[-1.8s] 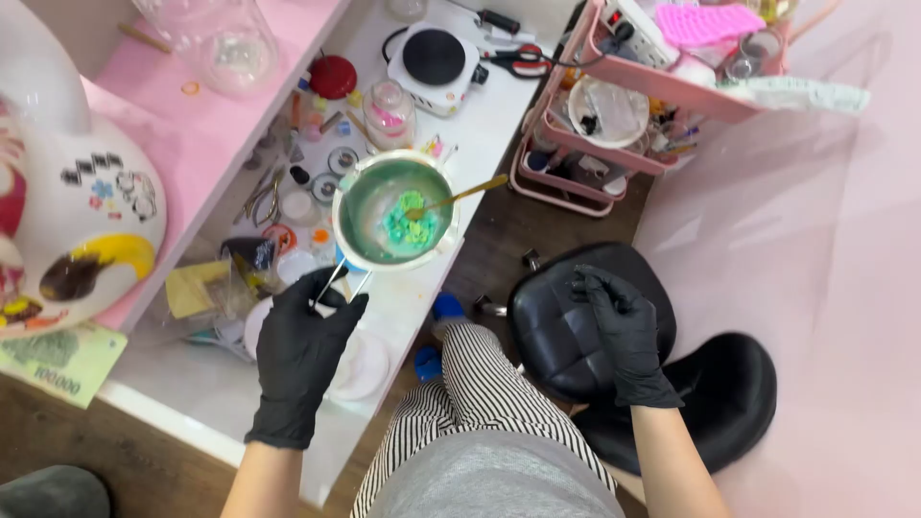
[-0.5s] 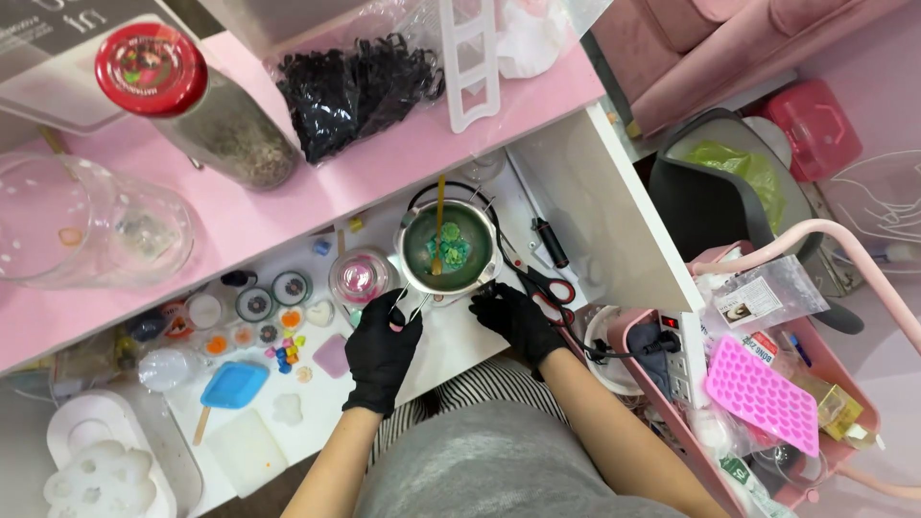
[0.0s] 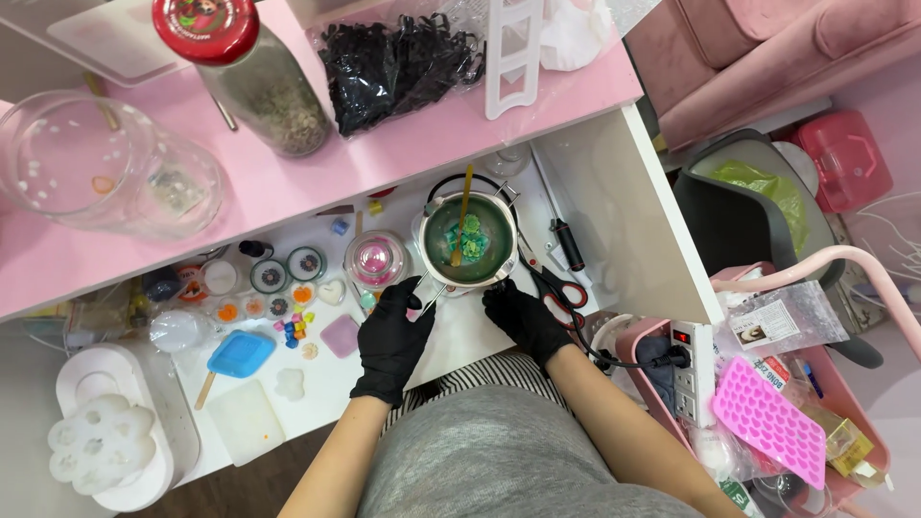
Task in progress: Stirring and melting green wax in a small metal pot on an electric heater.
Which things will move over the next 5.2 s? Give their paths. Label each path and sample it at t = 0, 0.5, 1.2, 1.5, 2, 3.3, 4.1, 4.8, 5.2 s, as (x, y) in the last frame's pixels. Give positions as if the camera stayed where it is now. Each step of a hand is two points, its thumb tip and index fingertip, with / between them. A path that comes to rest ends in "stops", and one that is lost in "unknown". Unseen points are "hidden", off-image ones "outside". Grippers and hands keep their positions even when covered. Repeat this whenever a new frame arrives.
gold stirring spoon: (463, 213) (463, 213) (463, 213) (461, 221) (478, 241) (485, 251) (499, 267) (465, 233) (477, 227)
left hand: (430, 313)/(417, 280) (432, 312)/(419, 280) (431, 305)/(414, 273) (430, 303)/(415, 275) (430, 300)/(417, 274) (435, 302)/(420, 272) (434, 302)/(417, 272) (332, 307)/(322, 293) (285, 345)/(261, 335)
right hand: (493, 310)/(490, 300) (500, 308)/(491, 290) (539, 209)/(538, 194) (470, 171)/(483, 159) (505, 244)/(491, 236) (515, 257)/(503, 242) (528, 257)/(519, 249) (509, 250)/(491, 233) (523, 235)/(508, 224)

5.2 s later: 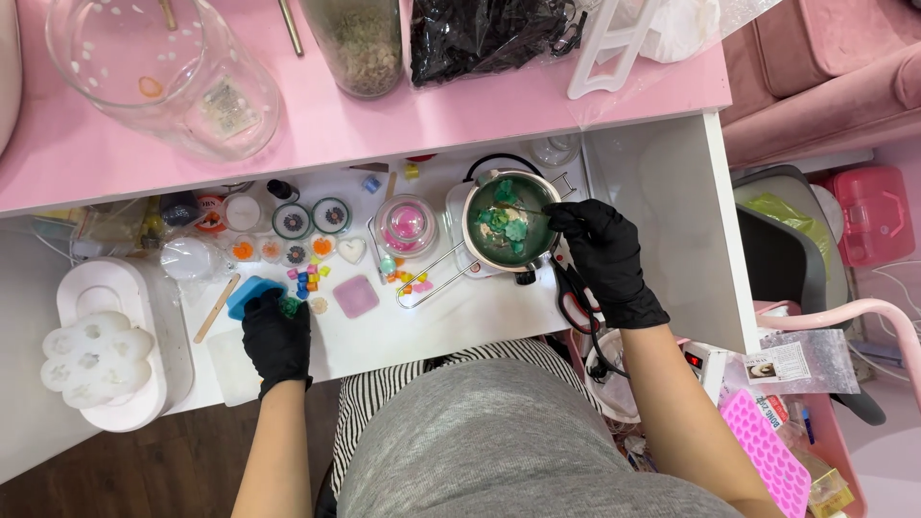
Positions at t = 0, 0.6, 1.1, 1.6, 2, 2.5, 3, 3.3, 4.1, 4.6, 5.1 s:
gold stirring spoon: (527, 210) (534, 215) (538, 216) (545, 219) (550, 221) (561, 219) (539, 230) (535, 207) (521, 220) (528, 234) (543, 208)
green wax flower: (288, 307) (346, 277) (498, 256) (526, 247) (508, 228) (503, 223) hidden hidden hidden hidden hidden
left hand: (304, 305)/(282, 291) (321, 276)/(346, 255) (471, 250)/(505, 237) (517, 266)/(516, 216) (498, 247)/(496, 216) (495, 235)/(491, 205) (474, 284)/(452, 250) (469, 288)/(460, 255) stops
right hand: (568, 226)/(555, 213) (572, 233)/(560, 217) (585, 240)/(570, 216) (590, 239)/(579, 220) (595, 241)/(584, 222) (596, 241)/(589, 223) (565, 242)/(551, 224) (567, 229)/(553, 213) (549, 235)/(538, 221) (549, 248)/(533, 237) (569, 231)/(553, 218)

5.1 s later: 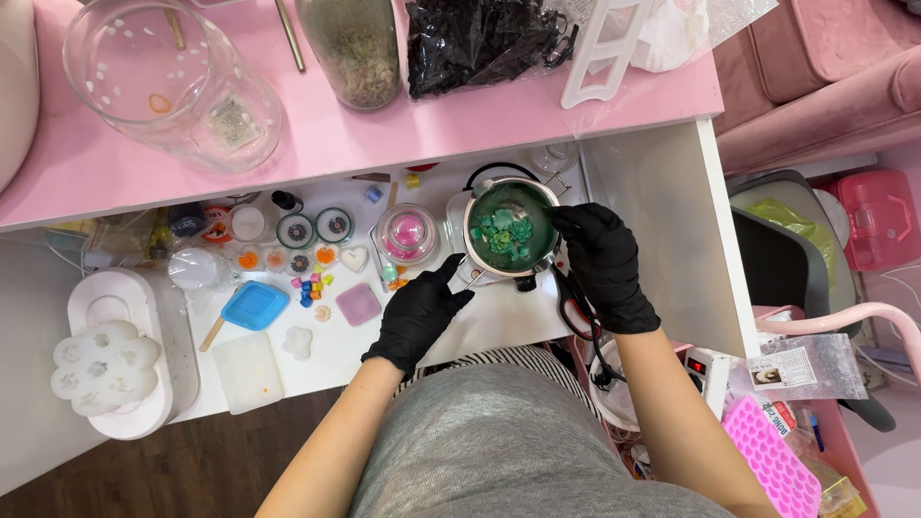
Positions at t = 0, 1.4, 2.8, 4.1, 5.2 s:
gold stirring spoon: (540, 210) (525, 244) (521, 233) (550, 232) (538, 232)
right hand: (565, 233)/(550, 221) (553, 253)/(535, 243) (549, 247)/(540, 239) (585, 232)/(567, 226) (561, 246)/(552, 229)

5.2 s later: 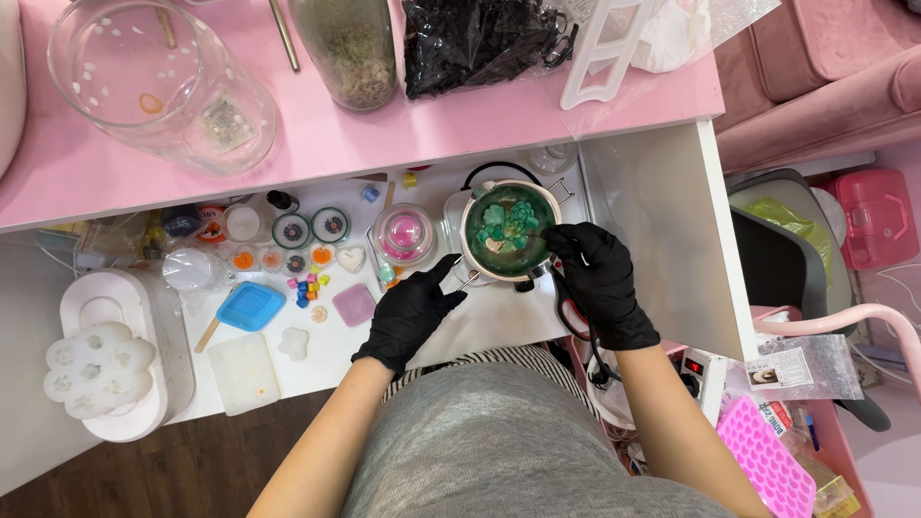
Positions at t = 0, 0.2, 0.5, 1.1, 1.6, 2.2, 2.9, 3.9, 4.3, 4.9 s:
gold stirring spoon: (534, 236) (526, 243) (532, 236) (529, 235) (531, 236) (543, 240) (539, 261) (542, 244) stops
right hand: (557, 250)/(548, 233) (554, 255)/(538, 239) (560, 250)/(548, 232) (552, 248)/(539, 235) (563, 243)/(547, 235) (574, 244)/(560, 234) (561, 263)/(553, 248) stops

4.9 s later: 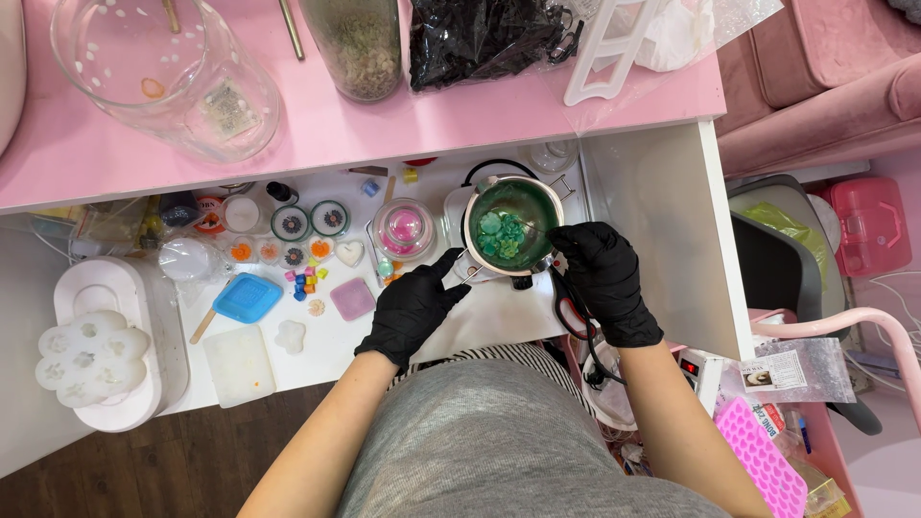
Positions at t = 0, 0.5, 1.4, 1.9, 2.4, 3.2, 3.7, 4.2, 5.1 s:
gold stirring spoon: (540, 236) (539, 240) (532, 241) (523, 237) (532, 230) (533, 243) (526, 236) (520, 234) (520, 244)
right hand: (562, 258)/(554, 238) (561, 259)/(553, 239) (558, 256)/(542, 242) (547, 250)/(534, 240) (561, 248)/(548, 232) (557, 251)/(542, 238) (552, 252)/(535, 238) (547, 245)/(533, 236) (549, 254)/(535, 241)

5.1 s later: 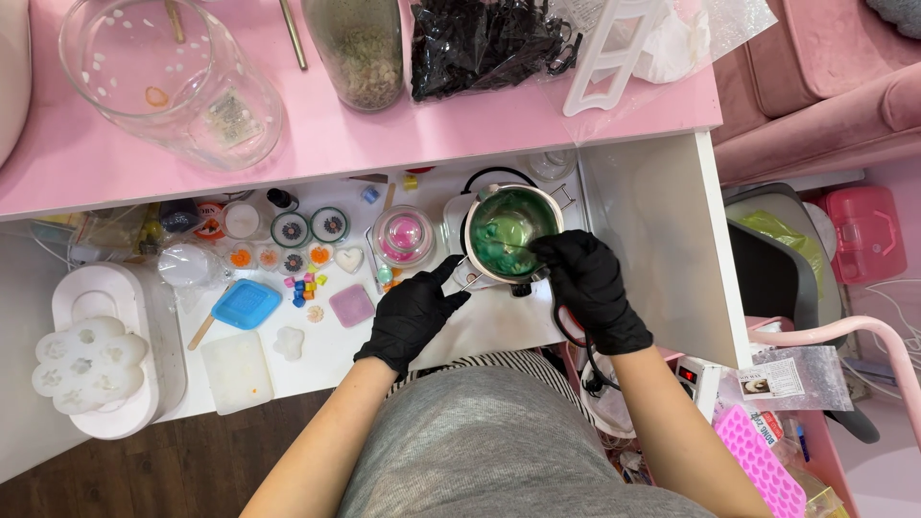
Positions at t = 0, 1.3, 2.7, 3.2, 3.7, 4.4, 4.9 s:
small metal melting pot: (512, 233) (517, 237) (535, 239) (535, 239) (534, 240) (530, 239) (527, 243)
gold stirring spoon: (521, 249) (544, 237) (574, 250) (572, 263) (574, 265) (548, 274) (551, 275)
left hand: (465, 298)/(458, 255) (466, 303)/(459, 258) (480, 301)/(479, 256) (480, 301)/(481, 255) (480, 302)/(480, 256) (475, 301)/(472, 256) (469, 303)/(469, 258)
right hand: (550, 259)/(536, 246) (574, 253)/(562, 241) (596, 258)/(586, 246) (610, 261)/(605, 252) (612, 267)/(602, 251) (563, 288)/(565, 271) (568, 287)/(574, 270)

